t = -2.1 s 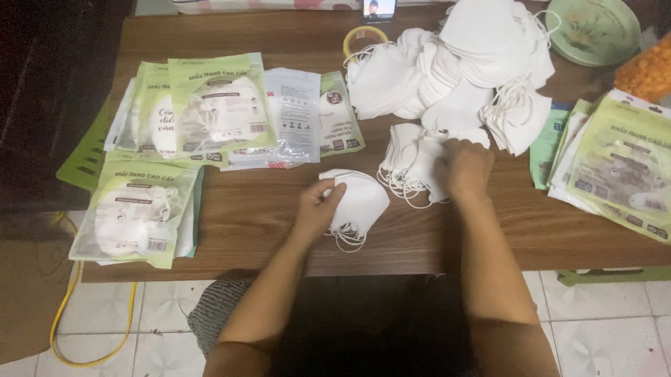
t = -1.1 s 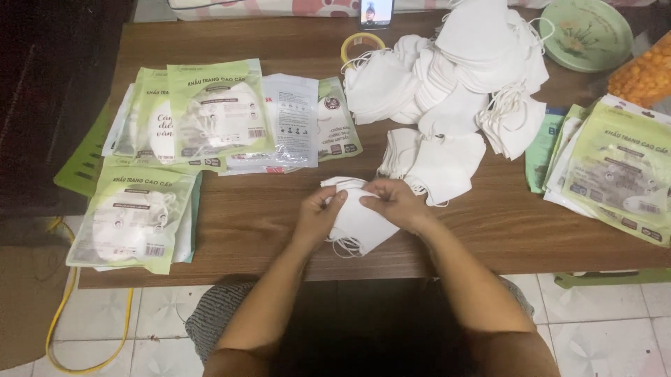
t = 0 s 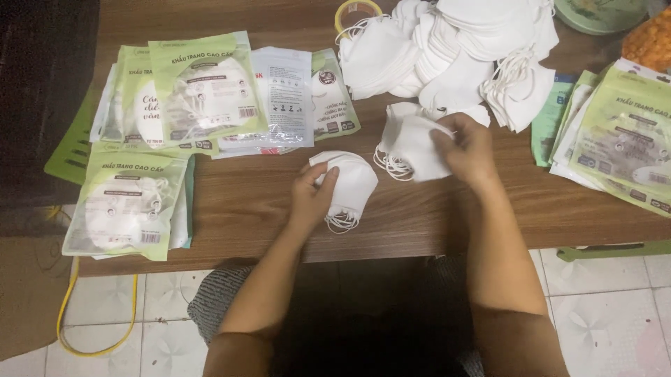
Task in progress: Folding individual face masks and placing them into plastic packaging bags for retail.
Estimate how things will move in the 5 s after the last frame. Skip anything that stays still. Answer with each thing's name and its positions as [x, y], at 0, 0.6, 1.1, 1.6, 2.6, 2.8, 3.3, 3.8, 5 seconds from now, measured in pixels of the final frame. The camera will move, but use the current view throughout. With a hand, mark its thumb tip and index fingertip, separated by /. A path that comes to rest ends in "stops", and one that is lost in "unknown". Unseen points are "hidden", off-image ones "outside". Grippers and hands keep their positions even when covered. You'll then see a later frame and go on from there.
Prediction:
single white folded mask: [421, 148] [365, 197] [346, 183] hidden hidden hidden hidden hidden hidden
left hand: [335, 170]/[337, 166] [342, 173]/[345, 171] [320, 161]/[324, 160] [331, 169]/[325, 160] [317, 165]/[332, 167] [314, 168]/[330, 178] [335, 169]/[340, 167] [342, 171]/[336, 165] [325, 159]/[344, 157]
right hand: [436, 135]/[436, 126] [363, 179]/[364, 171] [376, 163]/[362, 160] [353, 188]/[347, 166] [346, 195]/[350, 186] [345, 190]/[351, 184] [354, 200]/[354, 187] [353, 172]/[362, 142] [367, 167]/[366, 137]

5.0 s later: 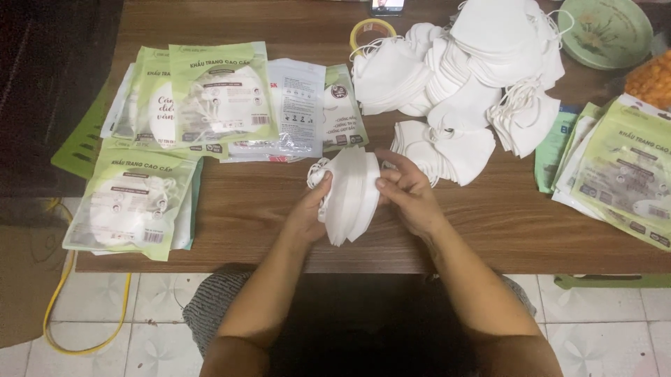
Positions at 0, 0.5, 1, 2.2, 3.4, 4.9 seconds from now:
right hand: [376, 182]/[376, 152] [374, 185]/[370, 170] [374, 182]/[375, 152] [377, 181]/[373, 165] [372, 182]/[372, 154] [375, 181]/[371, 161]

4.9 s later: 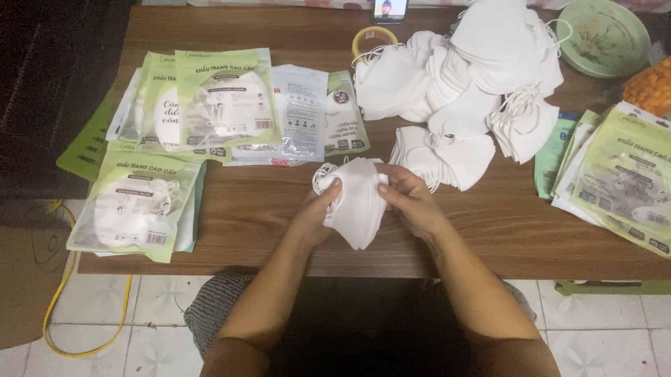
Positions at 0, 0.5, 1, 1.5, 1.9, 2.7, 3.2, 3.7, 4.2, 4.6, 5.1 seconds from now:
stack of white folded masks: [354, 201] [355, 203] [355, 202] [354, 203] [356, 208] [360, 208] [315, 167] [224, 158] [168, 169] [177, 177] [338, 191]
green plastic mask bag: [628, 176] [628, 176] [628, 176] [628, 176] [628, 176] [628, 176] [628, 176] [630, 185] [569, 172] [343, 226] [309, 219]
left hand: [342, 181]/[350, 180] [344, 182]/[351, 179] [342, 182]/[351, 179] [343, 183]/[353, 179] [357, 197]/[348, 183] [356, 221]/[353, 192] [336, 184]/[334, 178] [257, 174]/[265, 186] [203, 180]/[242, 178] [211, 177]/[226, 216] [326, 222]/[335, 201]
right hand: [376, 186]/[371, 166] [376, 187]/[373, 165] [376, 187]/[371, 165] [373, 190]/[372, 167] [369, 201]/[372, 170] [366, 213]/[365, 190] [532, 154]/[550, 140] [563, 195]/[585, 191] [543, 167]/[555, 153] [316, 191]/[323, 169] [343, 223]/[335, 204]

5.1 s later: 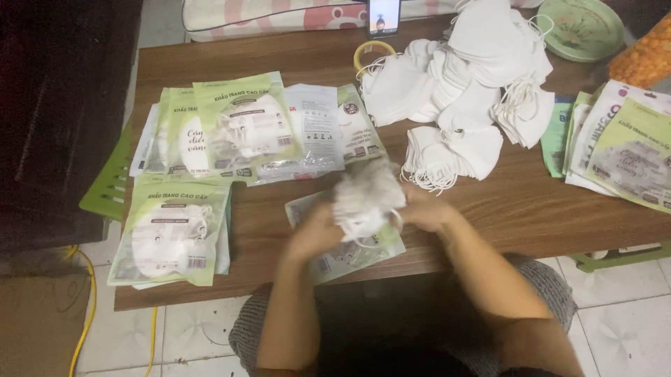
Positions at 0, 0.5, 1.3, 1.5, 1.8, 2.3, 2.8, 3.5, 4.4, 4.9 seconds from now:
stack of white folded masks: [368, 199] [407, 217] [442, 177] [442, 178] [440, 180] [403, 217] [404, 210] [399, 214] [386, 230] [393, 221]
green plastic mask bag: [344, 236] [344, 236] [342, 226] [343, 227] [334, 226] [342, 230] [340, 226] [338, 218] [350, 231] [347, 230]
left hand: [360, 230]/[365, 209] [395, 233]/[380, 217] [395, 229]/[367, 199] [389, 224]/[367, 196] [369, 222]/[361, 194] [382, 217]/[386, 210] [363, 206]/[360, 192] [368, 203]/[360, 186] [374, 206]/[372, 196] [380, 218]/[366, 196]
right hand: [379, 228]/[366, 211] [420, 232]/[402, 208] [442, 174]/[448, 153] [440, 171]/[447, 151] [441, 172]/[448, 152] [401, 205]/[397, 190] [411, 207]/[408, 191] [404, 215]/[405, 200] [390, 222]/[386, 212] [392, 214]/[388, 207]

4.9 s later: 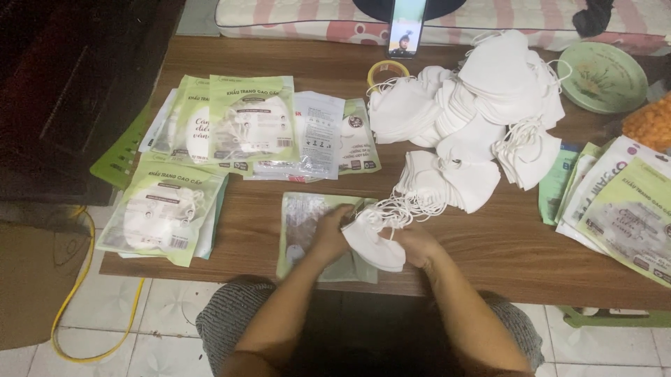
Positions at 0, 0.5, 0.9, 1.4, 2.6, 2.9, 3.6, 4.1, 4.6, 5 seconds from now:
green plastic mask bag: [327, 237] [321, 234] [319, 232] [327, 239] [361, 229] [367, 229] [375, 243] [378, 242] [380, 240] [385, 239]
left hand: [362, 231]/[354, 208] [345, 219]/[347, 210] [343, 220]/[343, 209] [364, 229]/[363, 204] [366, 228]/[357, 211] [354, 238]/[337, 196] [369, 241]/[368, 225] stops
right hand: [375, 229]/[374, 222] [375, 231]/[380, 216] [373, 238]/[369, 216] [361, 237]/[360, 226] [398, 257]/[401, 254] [401, 256]/[403, 253] [406, 256]/[406, 254] [408, 253]/[407, 252] [391, 220]/[390, 221] [400, 216]/[397, 218]

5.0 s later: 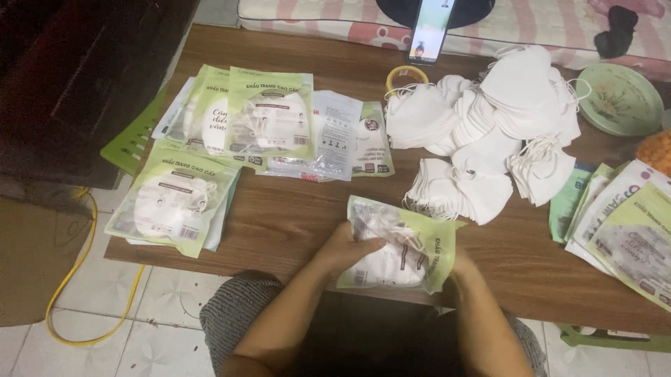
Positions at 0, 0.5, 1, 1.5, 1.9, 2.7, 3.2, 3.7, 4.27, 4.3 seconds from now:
stack of white folded masks: [388, 249] [375, 225] [366, 215] [267, 200] [184, 188] [178, 190] stops
green plastic mask bag: [396, 246] [380, 221] [367, 206] [186, 148] [182, 193] [176, 192] stops
small bunch of white masks: [435, 190] [435, 190] [435, 190] [435, 190] [435, 190] [435, 190] [435, 190] [415, 206] [401, 224] [401, 226]
left hand: [383, 243]/[375, 230] [370, 219]/[359, 213] [360, 206]/[345, 206] [180, 184]/[164, 158] [164, 215]/[177, 195] [256, 234]/[243, 190] [369, 251]/[377, 221] [374, 247]/[378, 221] [380, 252]/[382, 229] [380, 252]/[382, 228]
right hand: [413, 224]/[410, 226] [431, 218]/[429, 215] [442, 206]/[440, 207] [424, 217]/[423, 212] [416, 221]/[415, 216] [413, 221]/[414, 213] [468, 194]/[468, 185] [409, 222]/[406, 208] [396, 229]/[413, 184] [394, 230]/[412, 185]

